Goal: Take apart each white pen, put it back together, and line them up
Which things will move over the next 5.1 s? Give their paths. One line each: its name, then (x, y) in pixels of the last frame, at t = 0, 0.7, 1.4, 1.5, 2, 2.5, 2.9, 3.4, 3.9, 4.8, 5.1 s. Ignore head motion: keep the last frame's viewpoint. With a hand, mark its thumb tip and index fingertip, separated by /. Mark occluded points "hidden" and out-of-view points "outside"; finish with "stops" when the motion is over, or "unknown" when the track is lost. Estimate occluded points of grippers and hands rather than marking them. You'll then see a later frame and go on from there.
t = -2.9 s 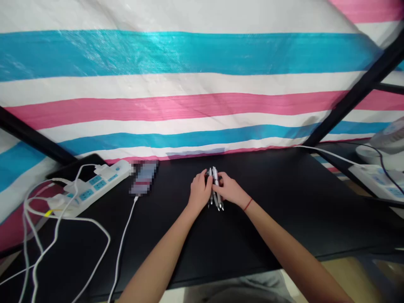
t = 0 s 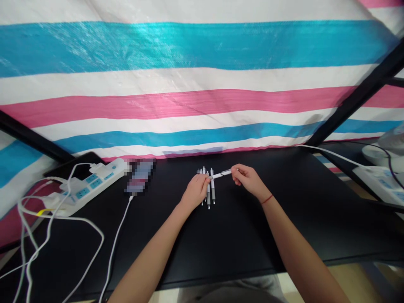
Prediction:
white pen with grey grip: (219, 175) (218, 172) (217, 172) (218, 171) (217, 171) (217, 171) (217, 172) (219, 170) (231, 162) stops
left hand: (208, 180)/(211, 181) (206, 178)/(209, 174) (205, 176)/(205, 172) (205, 176)/(205, 172) (204, 175)/(203, 171) (204, 175)/(203, 172) (205, 176)/(204, 173) (204, 175)/(203, 172) (196, 170)/(198, 168) stops
right hand: (231, 170)/(230, 174) (232, 170)/(231, 168) (234, 165)/(234, 174) (234, 167)/(234, 172) (231, 170)/(230, 168) (233, 166)/(232, 173) (233, 167)/(234, 174) (234, 168)/(233, 166) (243, 163)/(244, 160) (248, 159)/(248, 161) (245, 161)/(245, 162)

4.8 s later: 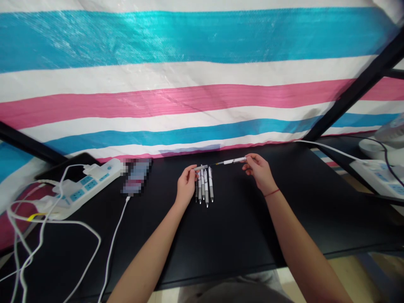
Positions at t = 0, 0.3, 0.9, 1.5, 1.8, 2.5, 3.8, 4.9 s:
white pen with grey grip: (231, 161) (229, 163) (218, 167) (217, 166) (217, 167) (216, 167) (215, 168) (228, 175)
left hand: (194, 169)/(197, 167) (195, 170)/(198, 167) (198, 171)/(199, 169) (197, 171)/(198, 169) (197, 171)/(198, 169) (197, 171)/(198, 169) (196, 169)/(198, 169) (225, 188)/(225, 180)
right hand: (246, 157)/(246, 158) (243, 158)/(243, 159) (235, 162)/(235, 161) (235, 161)/(234, 164) (234, 164)/(234, 164) (234, 162)/(234, 168) (232, 165)/(231, 168) (228, 166)/(233, 156)

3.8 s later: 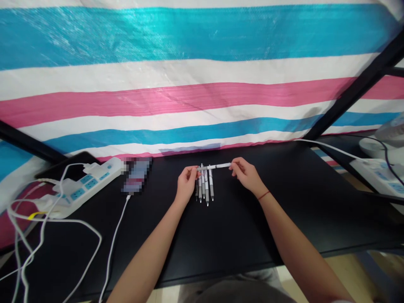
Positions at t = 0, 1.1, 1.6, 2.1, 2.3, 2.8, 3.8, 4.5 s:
white pen with grey grip: (215, 167) (229, 174) (226, 177) (224, 183) (222, 183) (225, 181) stops
left hand: (196, 168)/(198, 168) (225, 187)/(225, 179) (227, 185)/(221, 167) (227, 189)/(221, 170) (226, 189)/(220, 170) (227, 188)/(225, 193) stops
right hand: (233, 164)/(232, 167) (229, 165)/(233, 155) (226, 170)/(228, 158) (223, 175)/(223, 161) stops

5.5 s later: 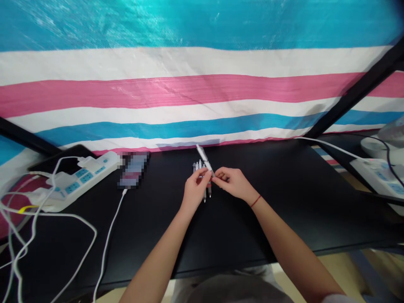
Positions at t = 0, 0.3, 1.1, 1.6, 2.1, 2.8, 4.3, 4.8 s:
white pen with grey grip: (206, 162) (223, 162) (223, 157) stops
white pen with grey grip: (210, 186) (210, 186) (207, 178) (212, 175) (215, 174) (215, 170) (215, 165) (214, 165)
left hand: (211, 173)/(210, 170) (211, 176)/(211, 172) (210, 179)/(210, 178) (210, 181)/(207, 183) (210, 179)/(212, 180) (209, 177)/(209, 170) (197, 169)/(200, 165) (197, 169)/(200, 166)
right hand: (215, 179)/(215, 181) (227, 171)/(231, 176) (224, 165)/(228, 170) (225, 165)/(227, 170) (229, 165)/(230, 169) (231, 165)/(230, 164) (232, 163)/(232, 158) (233, 159)/(231, 162)

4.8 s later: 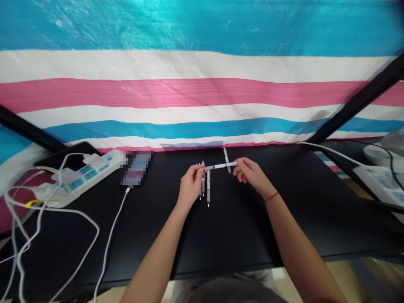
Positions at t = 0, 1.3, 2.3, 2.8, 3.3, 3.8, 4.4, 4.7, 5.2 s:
white pen with grey grip: (220, 166) (229, 160) (229, 162) (221, 165) stops
left hand: (202, 170)/(204, 167) (195, 165)/(196, 164) (196, 167)/(196, 164) (203, 170)/(204, 167) stops
right hand: (238, 161)/(235, 164) (242, 161)/(242, 158) (242, 160)/(242, 158) (236, 166)/(235, 162) (236, 163)/(237, 174) (239, 161)/(239, 168) (239, 161)/(239, 169) (238, 162)/(237, 165) (238, 164)/(235, 162)

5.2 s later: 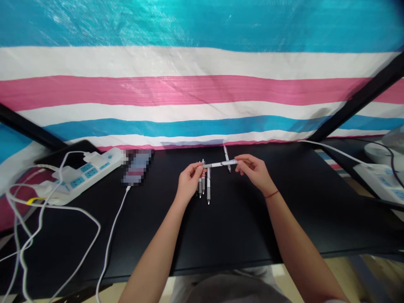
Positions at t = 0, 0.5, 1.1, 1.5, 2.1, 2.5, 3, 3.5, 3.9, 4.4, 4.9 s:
white pen with grey grip: (220, 164) (222, 164) (235, 168) (227, 176) (226, 179) stops
left hand: (203, 167)/(203, 164) (205, 169)/(205, 166) (229, 184)/(231, 186) (227, 185)/(224, 172) (229, 185)/(227, 172) stops
right hand: (238, 162)/(235, 160) (240, 158)/(239, 160) (237, 161)/(243, 144) (228, 167)/(228, 155) (226, 171)/(225, 156) (226, 170)/(225, 157) (226, 169)/(226, 158) stops

